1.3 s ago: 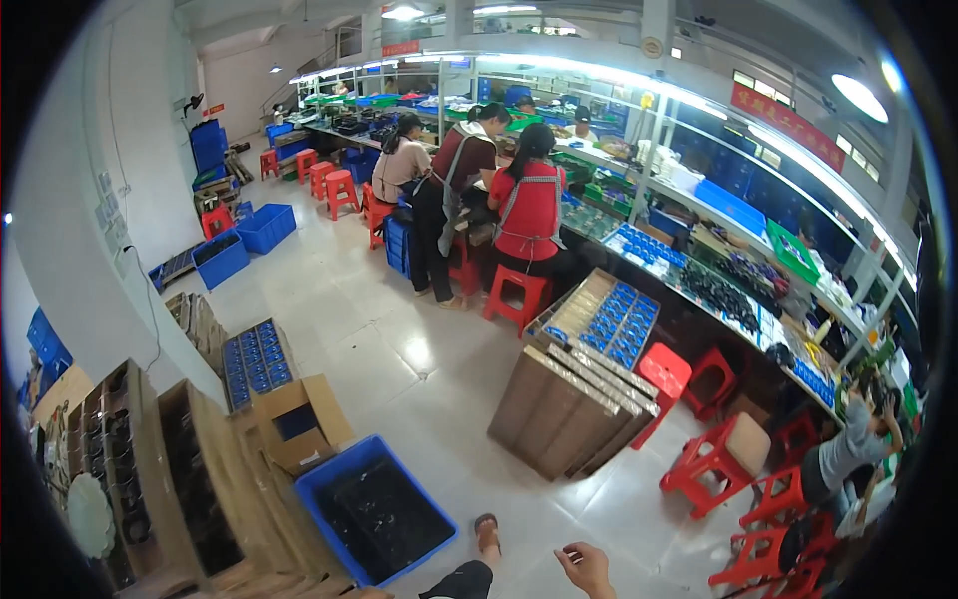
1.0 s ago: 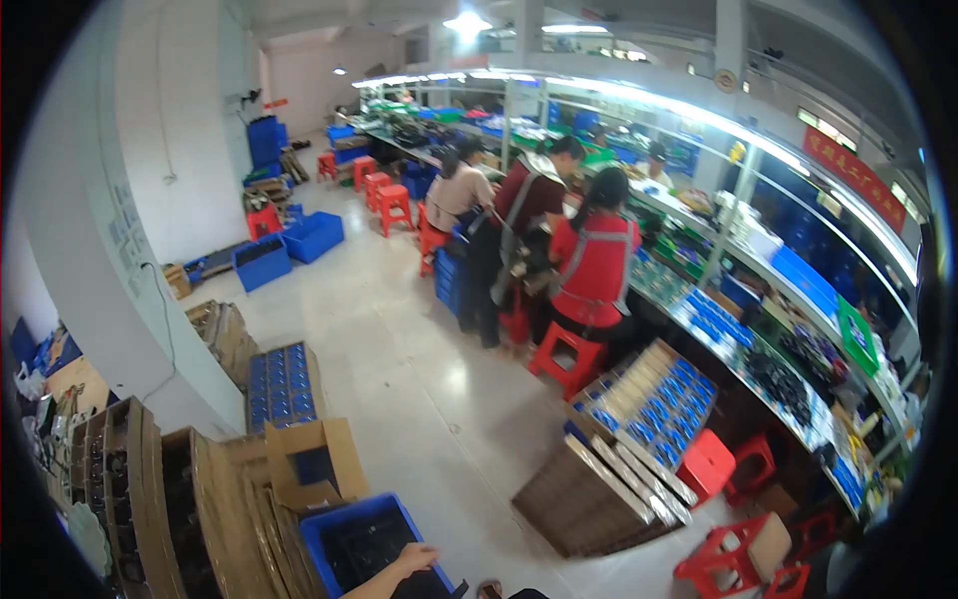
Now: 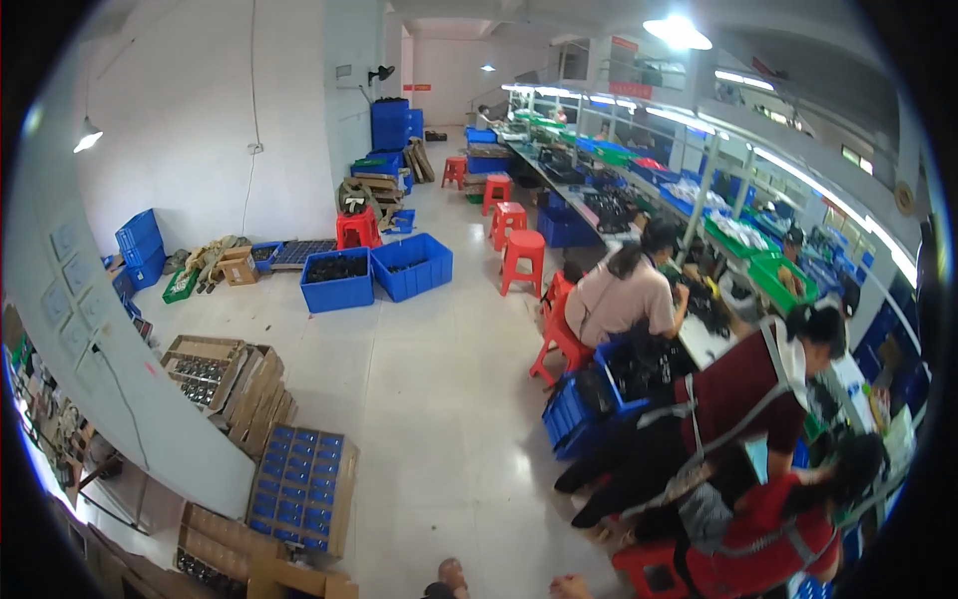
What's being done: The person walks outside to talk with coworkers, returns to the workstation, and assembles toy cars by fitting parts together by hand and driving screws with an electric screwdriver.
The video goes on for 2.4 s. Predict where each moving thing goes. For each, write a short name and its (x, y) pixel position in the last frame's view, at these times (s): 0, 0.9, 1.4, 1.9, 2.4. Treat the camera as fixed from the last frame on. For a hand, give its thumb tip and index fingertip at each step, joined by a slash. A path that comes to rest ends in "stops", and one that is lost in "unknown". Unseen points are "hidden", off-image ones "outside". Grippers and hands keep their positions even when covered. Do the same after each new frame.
left hand: outside (414, 386)/(414, 398) (415, 274)/(413, 280) (433, 254)/(432, 257) (437, 206)/(436, 209)
right hand: (554, 578)/(553, 583) (536, 345)/(536, 351) (517, 310)/(518, 315) (521, 240)/(521, 244) (503, 228)/(501, 233)

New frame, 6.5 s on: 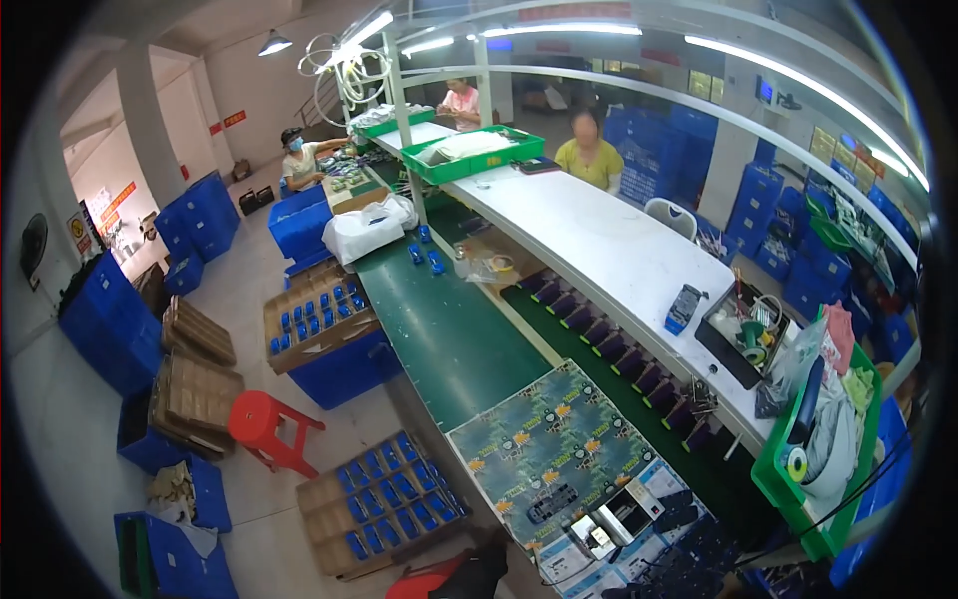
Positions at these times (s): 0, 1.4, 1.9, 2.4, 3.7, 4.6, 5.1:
blue toy car with black chassis: (551, 503) (551, 503) (551, 503) (551, 503) (551, 503) (522, 534) (511, 561)
left hand: (415, 579)/(421, 574) (397, 577)/(398, 575) (410, 590)/(411, 587) (394, 574)/(392, 576) (489, 466)/(490, 460) (531, 527)/(537, 525) (523, 550)/(526, 556)

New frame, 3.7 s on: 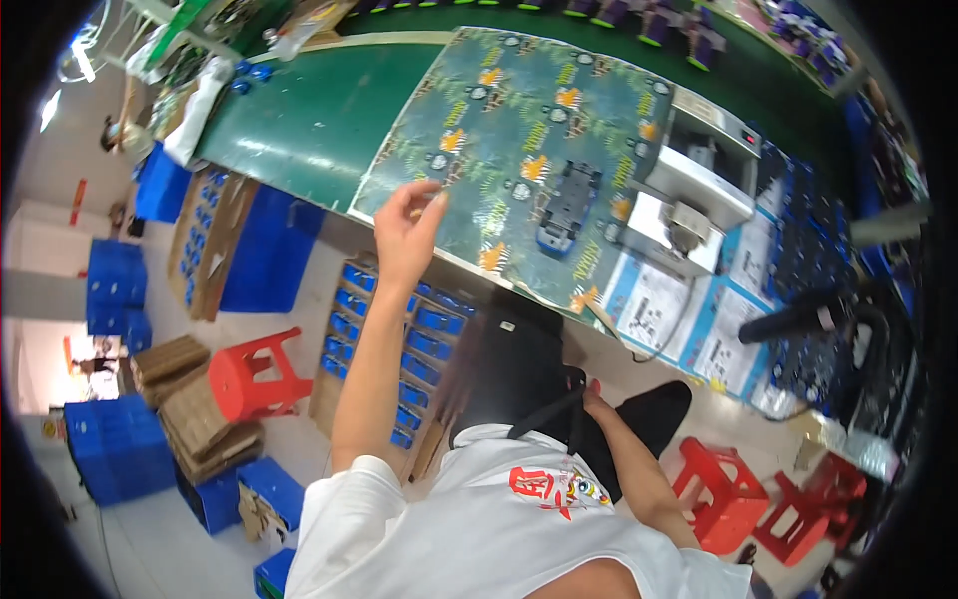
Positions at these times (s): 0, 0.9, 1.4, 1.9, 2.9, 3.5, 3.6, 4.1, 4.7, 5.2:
black electric screwdriver: (793, 319) (816, 335) (809, 331) (819, 359) (778, 235) (751, 318) (735, 316) (727, 330) (839, 329) (785, 257)
blue toy car with black chassis: (567, 207) (571, 284) (580, 345) (590, 355) (603, 325) (607, 331) (607, 332) (605, 334) (577, 284) (592, 289)
left hand: (449, 198)/(447, 191) (579, 263)/(586, 259) (590, 314)/(600, 324) (608, 319)/(618, 322) (629, 299)/(634, 294) (633, 303)/(636, 297) (634, 306)/(637, 300) (634, 306)/(635, 302) (585, 270)/(599, 235) (596, 283)/(605, 259)
right hand: (568, 396)/(569, 388) (790, 336)/(829, 318) (803, 309)/(807, 284) (817, 341)/(819, 322) (732, 198)/(746, 219) (698, 275)/(714, 288) (675, 278)/(691, 291) (664, 295)/(690, 306) (818, 274)/(827, 282) (731, 213)/(751, 223)

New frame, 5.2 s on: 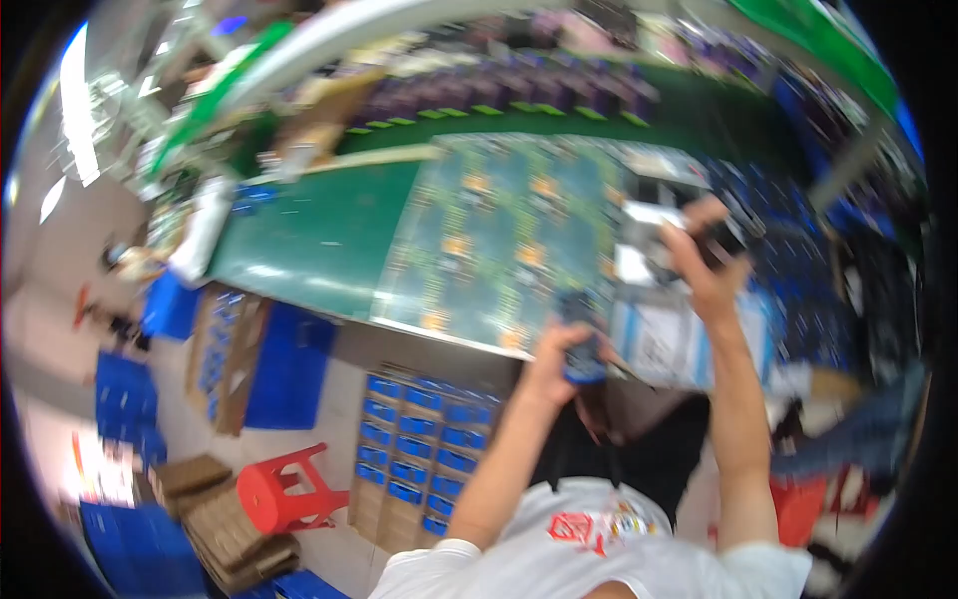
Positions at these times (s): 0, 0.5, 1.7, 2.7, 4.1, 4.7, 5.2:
black electric screwdriver: (718, 243) (707, 239) (686, 329) (710, 355) (822, 391) (844, 390) (784, 357)
blue toy car with black chassis: (579, 338) (576, 336) (565, 327) (560, 306) hidden hidden hidden
blue toy car with black chassis: hidden hidden hidden hidden hidden (732, 278) (603, 375)
left hand: (581, 333)/(582, 312) (586, 344)/(580, 307) (574, 338)/(568, 305) (560, 274)/(574, 268) (701, 345)/(702, 317) (743, 277)/(729, 260) (611, 333)/(619, 346)
right hand: (663, 232)/(681, 231) (671, 216)/(687, 220) (621, 340)/(637, 330) (702, 367)/(702, 337) (802, 376)/(808, 372) (819, 387)/(826, 379) (778, 349)/(776, 345)

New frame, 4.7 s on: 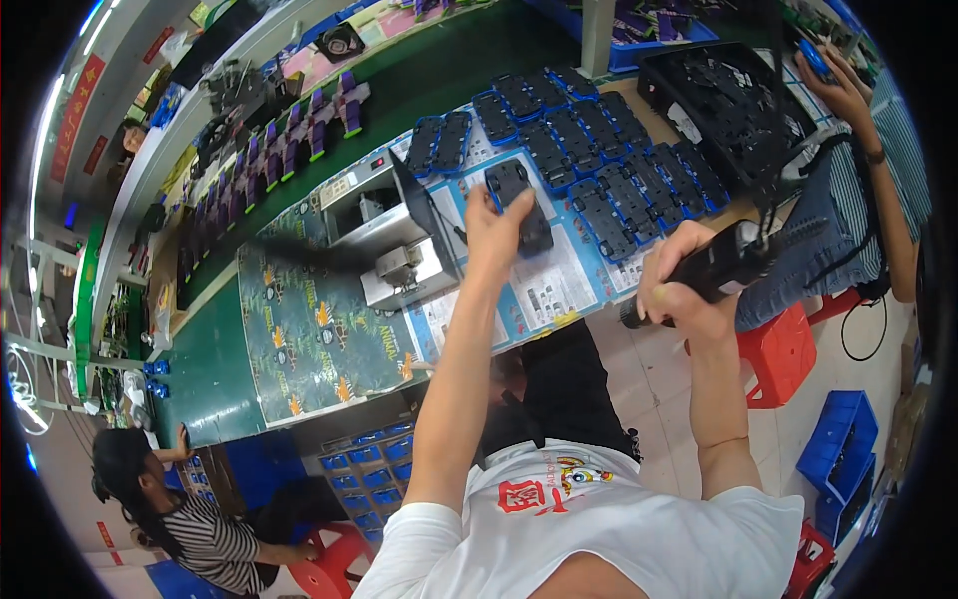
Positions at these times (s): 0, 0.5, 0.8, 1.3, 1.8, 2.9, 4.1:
black electric screwdriver: (704, 273) (523, 309) (421, 337) (440, 305) (395, 258) (342, 318) (360, 307)
blue toy car with black chassis: (518, 207) (415, 385) (398, 396) (408, 401) (411, 383) stops
left hand: (527, 199)/(508, 191) (395, 348)/(419, 350) (389, 375)/(399, 367) (399, 373)/(411, 370) (383, 347)/(406, 350) (408, 345)/(414, 333) (412, 341)/(417, 336)
right hand: (650, 293)/(664, 273) (504, 307)/(515, 295) (413, 327)/(423, 309) (427, 298)/(440, 286) (361, 256)/(370, 246) (314, 330)/(331, 320) (330, 332)/(348, 322)

